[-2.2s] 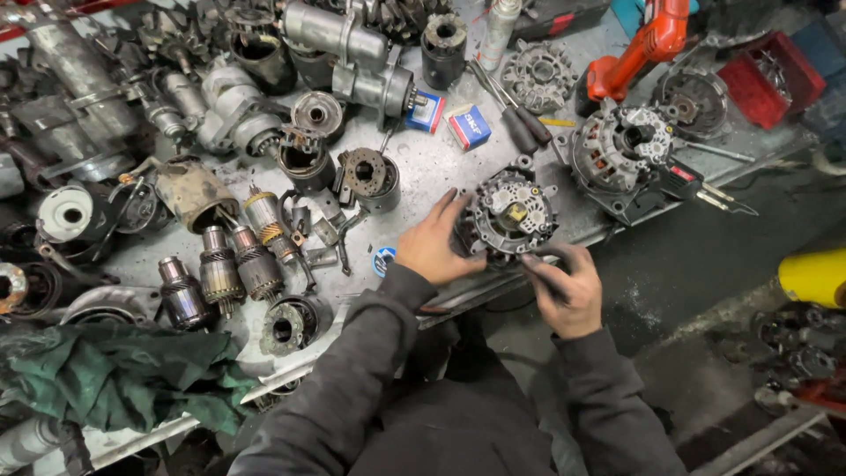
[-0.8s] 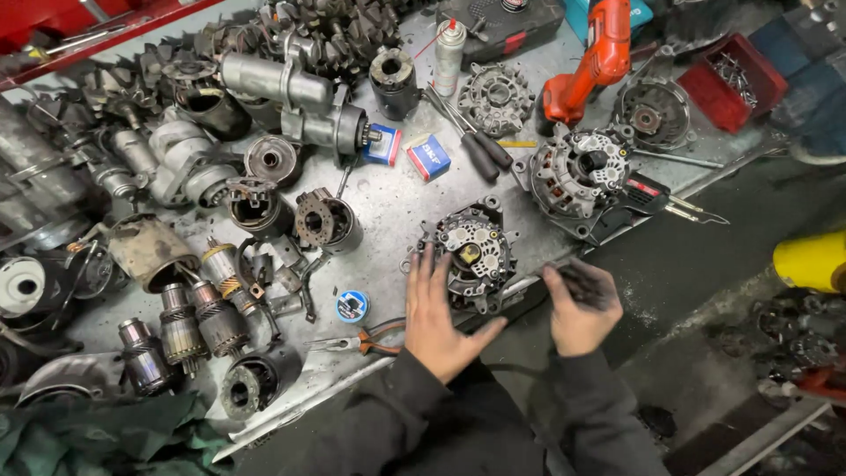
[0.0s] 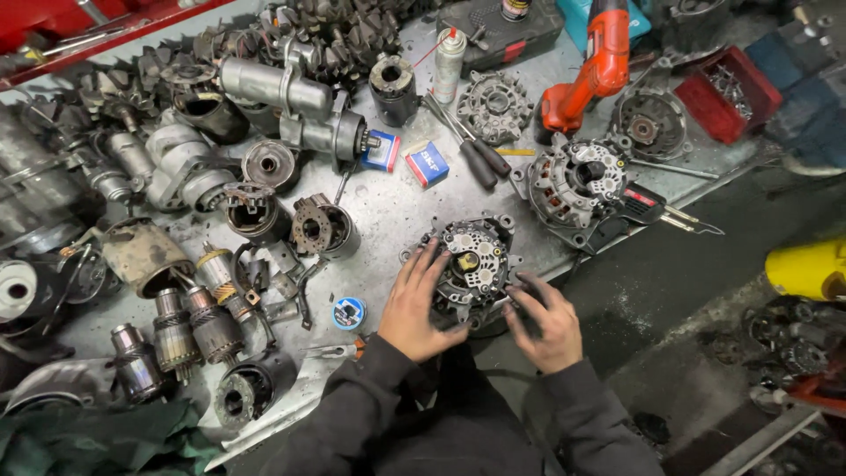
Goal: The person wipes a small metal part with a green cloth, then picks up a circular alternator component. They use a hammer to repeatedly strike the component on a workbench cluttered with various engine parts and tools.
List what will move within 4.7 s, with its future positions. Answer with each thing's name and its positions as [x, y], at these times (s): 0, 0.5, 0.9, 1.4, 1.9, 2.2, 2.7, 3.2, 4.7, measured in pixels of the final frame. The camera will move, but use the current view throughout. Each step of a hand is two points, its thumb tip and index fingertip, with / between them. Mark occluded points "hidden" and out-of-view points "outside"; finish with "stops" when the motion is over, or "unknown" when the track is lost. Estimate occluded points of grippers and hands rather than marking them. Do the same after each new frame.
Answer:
round alternator with exposed rectifier: [469, 266] [469, 264] [465, 263] [457, 280] [459, 269] [466, 262] [454, 271] [450, 271] [454, 262]
metal T-handle socket wrench: [669, 168] [669, 168] [669, 168] [634, 171] [652, 158] [744, 126] [720, 246] [592, 269] [556, 304]
left hand: [464, 327]/[446, 251] [469, 329]/[449, 259] [445, 327]/[447, 289] [440, 331]/[440, 308] [443, 328]/[445, 304] [443, 327]/[453, 296] [498, 330]/[488, 295] [522, 340]/[508, 295] [516, 322]/[494, 280]
right hand: [506, 312]/[509, 291] [508, 300]/[517, 287] [604, 242]/[610, 234] [679, 187]/[676, 170] [708, 184]/[724, 178] [753, 203]/[767, 205] [789, 228]/[709, 247] [601, 259]/[555, 270] [499, 306]/[527, 287]

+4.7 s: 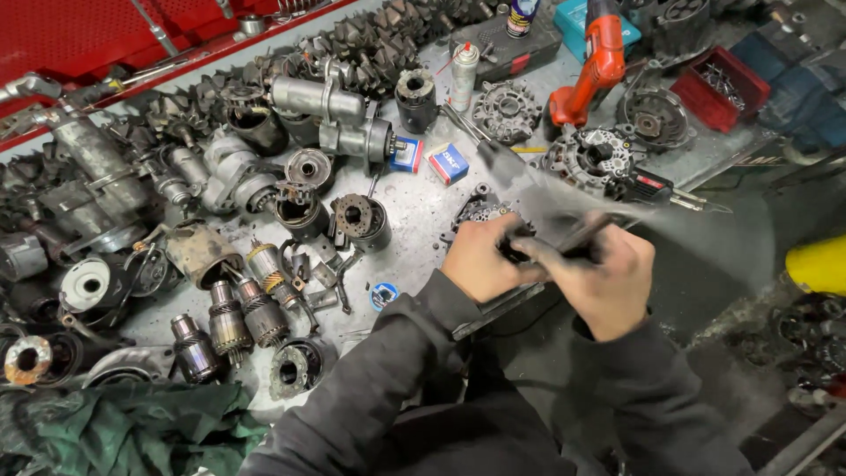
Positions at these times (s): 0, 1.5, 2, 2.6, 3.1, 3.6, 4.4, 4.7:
round alternator with exposed rectifier: [486, 225] [484, 225] [489, 229] [494, 238] [497, 243] [489, 239] stops
metal T-handle socket wrench: [582, 233] [568, 220] [574, 221] [746, 251] [656, 223] [548, 215] [562, 246] [620, 245]
left hand: [545, 271]/[522, 239] [538, 267]/[523, 236] [513, 280]/[515, 247] [504, 290]/[510, 243] [493, 285]/[504, 248] [520, 276]/[505, 249] [478, 304]/[471, 299] [470, 296]/[458, 281]
right hand: [532, 245]/[555, 227] [531, 248]/[548, 215] [554, 235]/[553, 226] [764, 249]/[712, 255] [691, 211]/[628, 238] [545, 231]/[523, 227] [512, 246]/[535, 234] [589, 214]/[576, 223]

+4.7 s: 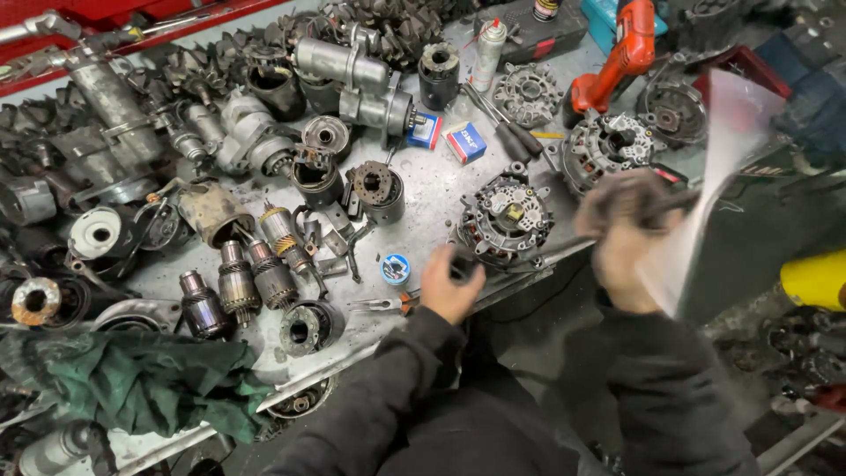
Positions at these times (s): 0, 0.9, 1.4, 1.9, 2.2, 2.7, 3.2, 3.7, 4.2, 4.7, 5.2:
metal T-handle socket wrench: [654, 212] [613, 186] [586, 176] [615, 188] [593, 178] [583, 178] [570, 170] [610, 172] [580, 199] [584, 201] [576, 203]
left hand: [483, 271]/[471, 256] [490, 272]/[489, 246] [548, 244]/[537, 211] [573, 242]/[551, 199] [554, 235]/[542, 215] [557, 237]/[547, 210] [512, 271]/[521, 199] [482, 270]/[524, 187] [508, 275]/[515, 193] [497, 266]/[516, 191] [494, 273]/[521, 195]
right hand: [621, 184]/[605, 195] [666, 160]/[609, 180] [557, 193]/[554, 173] [551, 198]/[570, 191] [561, 202]/[566, 179] [605, 165]/[575, 157] [611, 139]/[580, 128] [640, 137]/[627, 117] [607, 199]/[590, 128] [662, 208]/[597, 172] [655, 210]/[584, 163]

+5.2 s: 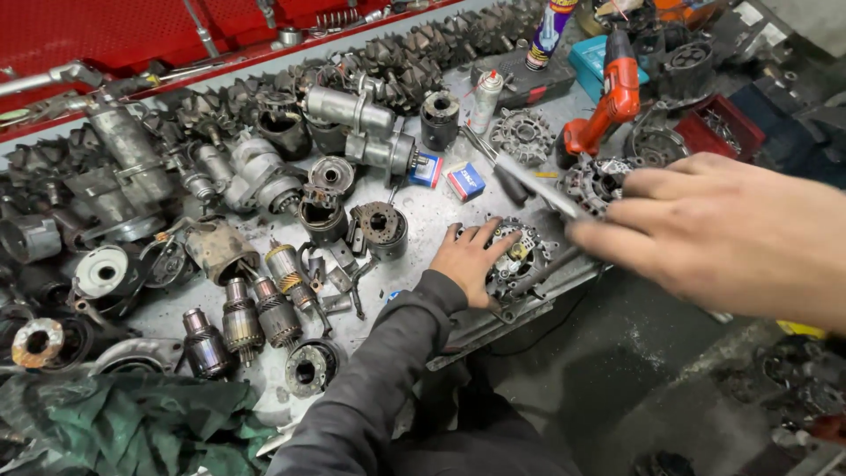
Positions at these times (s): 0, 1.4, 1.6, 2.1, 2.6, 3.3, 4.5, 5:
round alternator with exposed rectifier: [510, 262] [503, 255] [501, 254] [504, 252] [498, 237] [501, 238] [499, 257] [505, 242]
metal T-handle socket wrench: [575, 245] [612, 233] [645, 223] [570, 221] [580, 240] [573, 223] [575, 222] [583, 217]
left hand: [493, 307]/[518, 231] [502, 313]/[487, 234] [478, 313]/[490, 259] [489, 310]/[487, 267] [548, 281]/[519, 240] [539, 268]/[521, 239] [471, 312]/[463, 282] [549, 282]/[528, 248]
right hand: [649, 252]/[581, 208] [656, 185]/[657, 191] [759, 171]/[714, 196] [579, 181]/[579, 186] [553, 236]/[570, 226] [543, 237]/[560, 216] [612, 197]/[576, 205] [539, 228]/[554, 212]

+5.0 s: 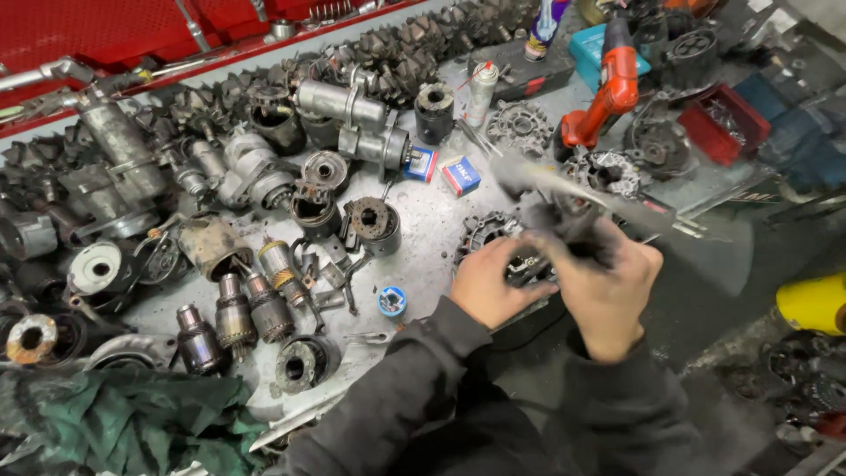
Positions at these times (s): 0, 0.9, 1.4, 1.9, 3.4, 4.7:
metal T-handle socket wrench: [582, 225] [564, 257] [574, 254] [579, 240] [590, 229] [577, 255]
left hand: [548, 288]/[527, 253] [525, 270]/[524, 250] [542, 280]/[526, 262] [540, 284]/[523, 265] [510, 305]/[495, 240] [509, 312]/[496, 245]
right hand: [536, 236]/[551, 219] [521, 264]/[540, 246] [533, 262]/[561, 248] [555, 254]/[551, 242] [619, 212]/[618, 164] [579, 235]/[622, 217]

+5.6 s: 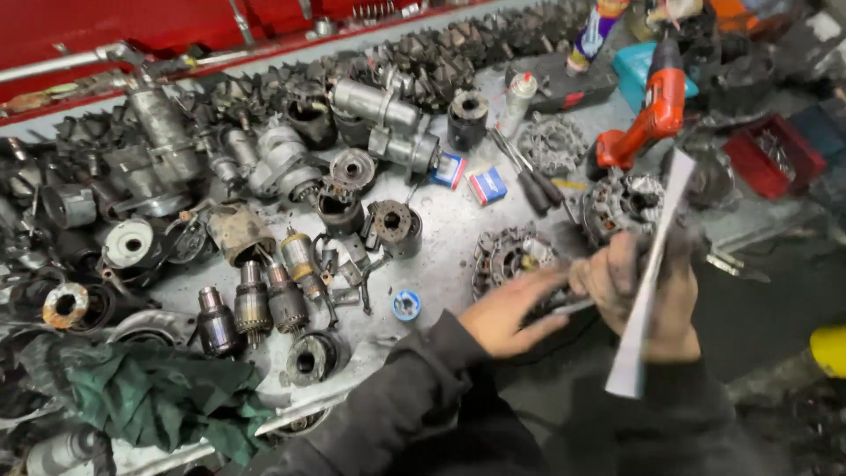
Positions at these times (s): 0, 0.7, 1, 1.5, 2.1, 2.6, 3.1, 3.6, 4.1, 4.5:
round alternator with exposed rectifier: [516, 268] [525, 270] [525, 268] [540, 275] [540, 278] [516, 286] [525, 266] [525, 270] [530, 271] [530, 276]
metal T-handle socket wrench: [615, 278] [634, 266] [614, 262] [578, 260] [577, 257] [582, 259] [744, 273] [691, 252] [631, 238] [661, 268]
left hand: [556, 323]/[551, 262] [563, 320]/[582, 287] [579, 298]/[580, 275] [548, 289]/[534, 276] [547, 299]/[535, 267] [497, 322]/[500, 286] [495, 325]/[508, 299] [505, 316]/[508, 305] [489, 302]/[499, 288] [512, 284]/[507, 270]
right hand: [692, 232]/[629, 291] [591, 244]/[619, 229] [562, 252]/[593, 231] [544, 267]/[563, 242] [532, 261]/[547, 242] [533, 259]/[553, 225] outside/[824, 187] [749, 209]/[722, 193] [628, 192]/[608, 218] [667, 268]/[646, 222]

